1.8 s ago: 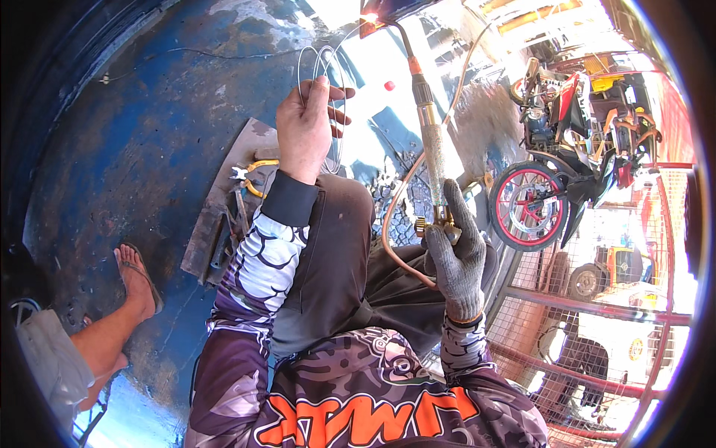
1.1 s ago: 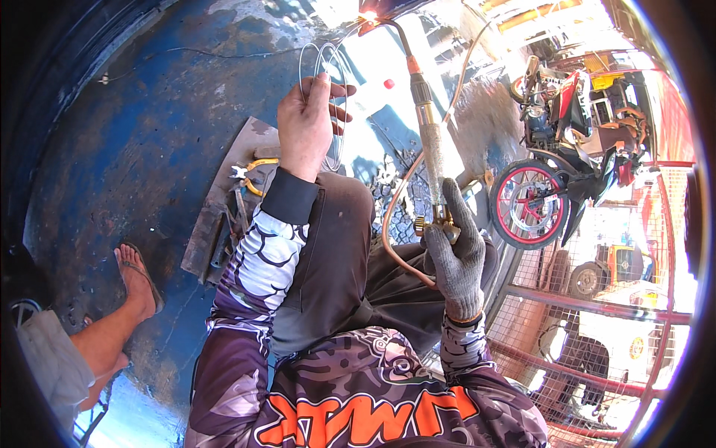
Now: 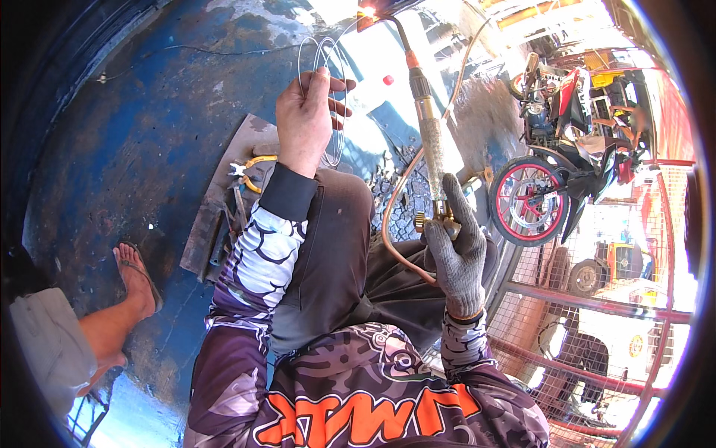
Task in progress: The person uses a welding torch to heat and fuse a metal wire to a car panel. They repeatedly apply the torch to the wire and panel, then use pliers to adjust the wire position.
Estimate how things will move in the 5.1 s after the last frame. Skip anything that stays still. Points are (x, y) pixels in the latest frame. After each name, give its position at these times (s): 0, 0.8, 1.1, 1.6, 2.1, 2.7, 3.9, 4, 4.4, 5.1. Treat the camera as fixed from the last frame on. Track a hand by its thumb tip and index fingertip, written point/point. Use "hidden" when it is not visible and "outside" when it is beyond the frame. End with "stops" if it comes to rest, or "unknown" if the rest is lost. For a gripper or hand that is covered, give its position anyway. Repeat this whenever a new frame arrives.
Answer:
brass gas welding torch: (431, 137) (431, 136) (432, 139) (431, 138) (438, 136) (438, 141) (391, 122) (390, 123) (385, 129) (394, 137)
coiled metal filler wire: (322, 84) (314, 87) (318, 88) (320, 86) (319, 88) (292, 91) (298, 82) (296, 82) (299, 83) (314, 89)
left hand: (323, 69)/(335, 86) (310, 72)/(330, 86) (315, 71)/(332, 87) (317, 71)/(333, 87) (318, 71)/(332, 88) (288, 86)/(309, 83) (293, 94)/(309, 102) (293, 95)/(309, 103) (294, 97)/(311, 105) (310, 107)/(326, 116)
right hand: (429, 227)/(448, 182) (430, 229)/(447, 185) (431, 230)/(448, 187) (429, 228)/(447, 185) (435, 234)/(453, 187) (444, 248)/(446, 190) (401, 212)/(410, 162) (400, 209)/(409, 160) (396, 212)/(403, 165) (399, 221)/(406, 180)

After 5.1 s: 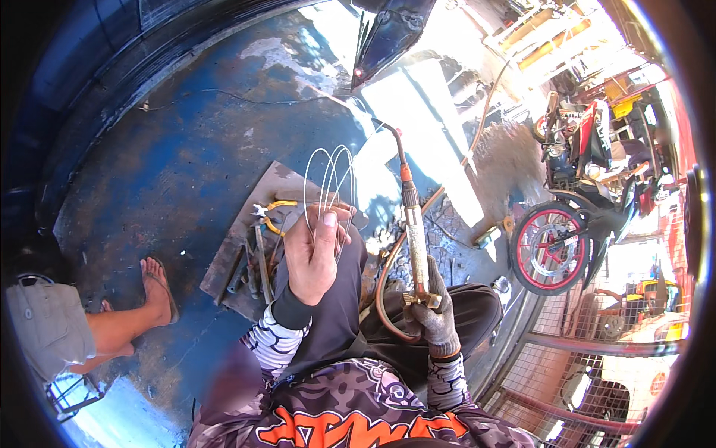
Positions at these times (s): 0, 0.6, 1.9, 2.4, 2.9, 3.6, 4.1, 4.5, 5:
brass gas welding torch: (414, 222) (410, 233) (409, 235) (413, 230) (423, 215) (453, 189) (446, 176) (439, 175) (434, 172)
coiled metal filler wire: (330, 192) (320, 199) (295, 196) (300, 188) (310, 170) (307, 149) (312, 158) stops
left hand: (326, 214)/(343, 218) (316, 222)/(335, 227) (287, 212)/(313, 212) (284, 197)/(309, 200) (295, 170)/(320, 199) (301, 150)/(319, 181) (308, 157)/(324, 188) stops
right hand: (415, 308)/(426, 262) (414, 320)/(422, 272) (416, 325)/(422, 273) (419, 325)/(427, 274) (426, 316)/(435, 262) (452, 296)/(470, 245) (455, 291)/(476, 234) (446, 288)/(468, 238) (445, 285)/(465, 236)

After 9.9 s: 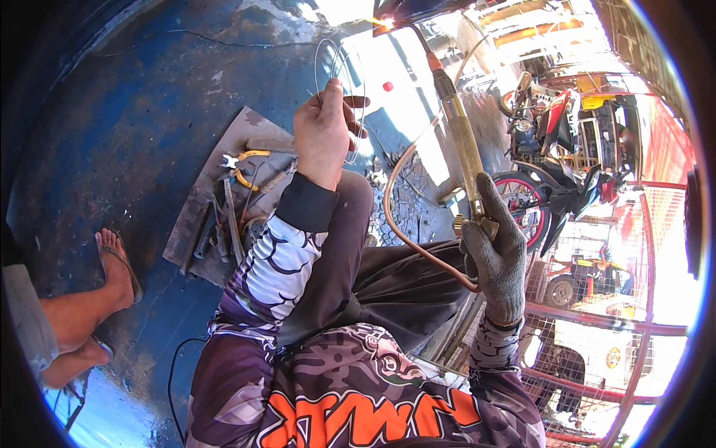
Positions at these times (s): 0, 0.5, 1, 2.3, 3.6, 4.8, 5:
brass gas welding torch: (459, 121) (460, 121) (461, 120) (463, 119) (463, 120) (490, 168) (514, 191)
coiled metal filler wire: (338, 82) (338, 82) (336, 80) (338, 77) (339, 78) (321, 85) (329, 83)
left hand: (335, 82)/(345, 115) (335, 80)/(345, 115) (332, 79)/(344, 114) (334, 76)/(346, 111) (334, 76)/(345, 113) (314, 78)/(329, 106) (323, 75)/(334, 97)

